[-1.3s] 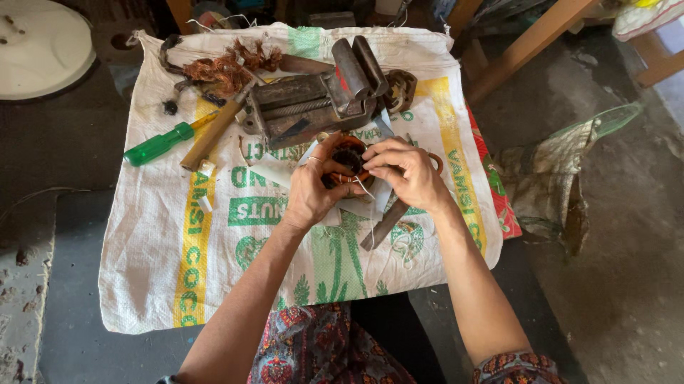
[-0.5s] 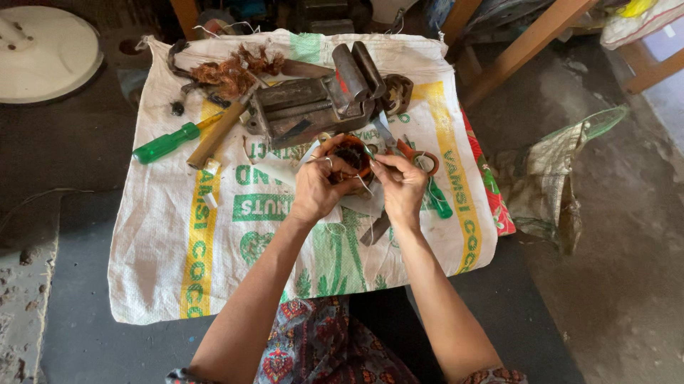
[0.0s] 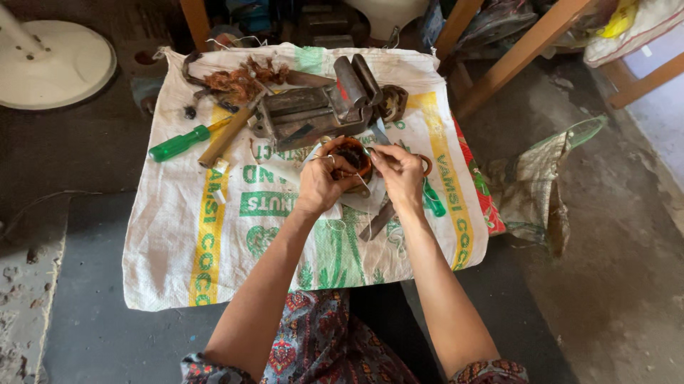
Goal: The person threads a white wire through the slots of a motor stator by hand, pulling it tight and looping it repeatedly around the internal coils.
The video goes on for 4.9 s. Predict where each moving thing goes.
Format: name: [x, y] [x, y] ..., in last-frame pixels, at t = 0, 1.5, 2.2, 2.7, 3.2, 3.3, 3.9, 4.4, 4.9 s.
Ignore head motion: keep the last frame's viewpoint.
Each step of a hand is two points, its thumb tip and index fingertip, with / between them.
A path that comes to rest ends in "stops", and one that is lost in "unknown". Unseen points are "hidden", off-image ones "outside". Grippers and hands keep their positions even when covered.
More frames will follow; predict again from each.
white wire: [363, 179] [369, 180] [364, 184] [368, 168] [366, 182] [366, 185] [369, 182] [368, 166] [370, 192]
right hand: [373, 157]/[373, 150] [379, 174]/[378, 186] [368, 193]/[367, 189] [382, 159]/[377, 166] [375, 163]/[375, 176] [378, 169]/[378, 183] [386, 165]/[385, 177] [369, 135]/[376, 148] [382, 187]/[381, 198]

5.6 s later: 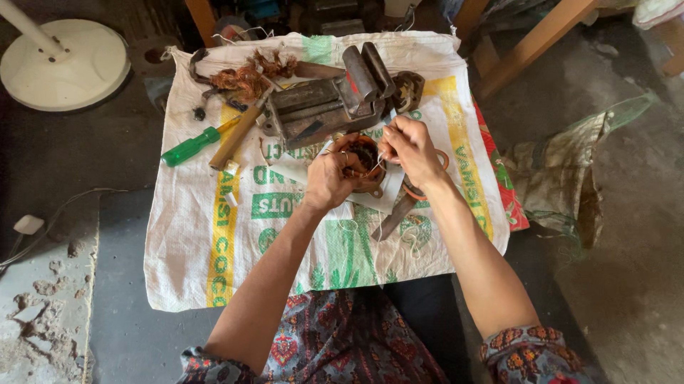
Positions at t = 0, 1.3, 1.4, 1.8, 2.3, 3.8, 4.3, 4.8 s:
white wire: [378, 163] [381, 172] [373, 176] [368, 180] [370, 186] [379, 167] stops
left hand: [363, 182]/[361, 173] [363, 174]/[363, 166] [366, 178]/[361, 168] [360, 190]/[363, 154] [356, 181]/[359, 169] [368, 181]/[360, 168] [368, 183]/[364, 172] [371, 188]/[364, 173]
right hand: [386, 128]/[391, 141] [370, 175]/[377, 169] [374, 180]/[373, 171] [376, 181]/[377, 177] [368, 189]/[370, 183] [376, 174]/[378, 167] stops

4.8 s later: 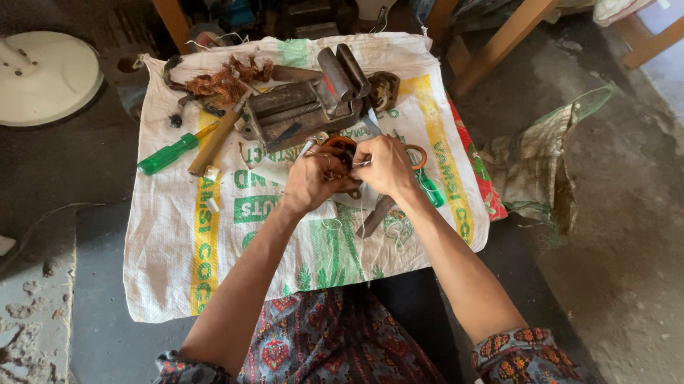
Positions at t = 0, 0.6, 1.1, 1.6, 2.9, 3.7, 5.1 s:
white wire: [360, 164] [353, 176] [356, 161] [363, 180] [347, 199] [347, 204] [345, 209]
right hand: [355, 171]/[358, 164] [360, 181]/[358, 178] [356, 168]/[359, 163] [363, 197]/[371, 196] [355, 163]/[361, 150] [381, 161]/[361, 138] [362, 170]/[355, 155]

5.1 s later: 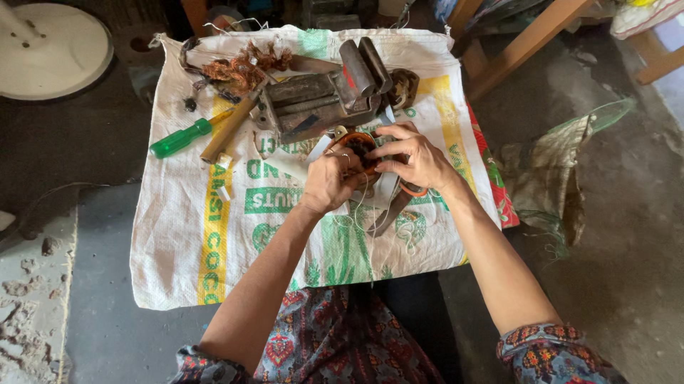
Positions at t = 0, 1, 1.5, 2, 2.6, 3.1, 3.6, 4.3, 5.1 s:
white wire: [360, 208] [361, 203] [363, 209] [361, 208] [364, 205] [364, 205] [366, 195] [362, 203] [363, 204]
right hand: [379, 170]/[373, 154] [380, 147]/[377, 127] [377, 143]/[370, 126] [389, 152]/[389, 127] [394, 157]/[397, 129] [381, 167]/[378, 150] [384, 186]/[379, 169] [382, 180]/[377, 178] [387, 165]/[378, 155]

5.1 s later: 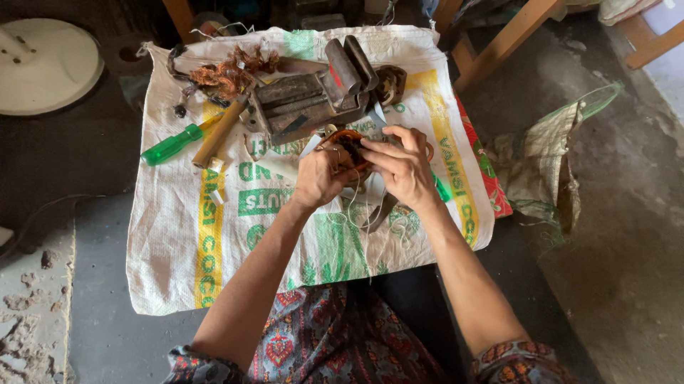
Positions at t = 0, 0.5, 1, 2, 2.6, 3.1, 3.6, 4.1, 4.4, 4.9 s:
white wire: [355, 203] [354, 205] [352, 205] [356, 213] [382, 198] [388, 197] [393, 186] [390, 185] [395, 186] [380, 189]
right hand: [376, 163]/[366, 153] [373, 161]/[367, 162] [368, 171]/[364, 166] [360, 218]/[377, 217] [396, 189]/[404, 193] [418, 192]/[426, 191] [431, 185]/[449, 161] [396, 214]/[386, 207] [393, 214]/[387, 209] [393, 215]/[380, 211]

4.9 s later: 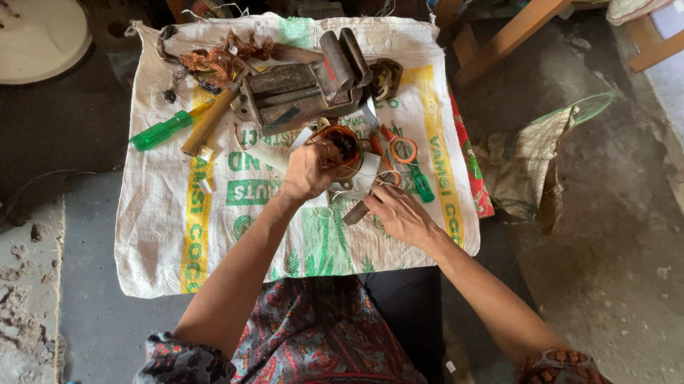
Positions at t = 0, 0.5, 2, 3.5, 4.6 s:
white wire: [372, 181] [412, 208] [351, 184] [350, 176] [346, 179]
right hand: [383, 209]/[370, 204] [450, 147]/[448, 152] [362, 182]/[362, 178] [356, 173]/[361, 169] [349, 189]/[353, 184]

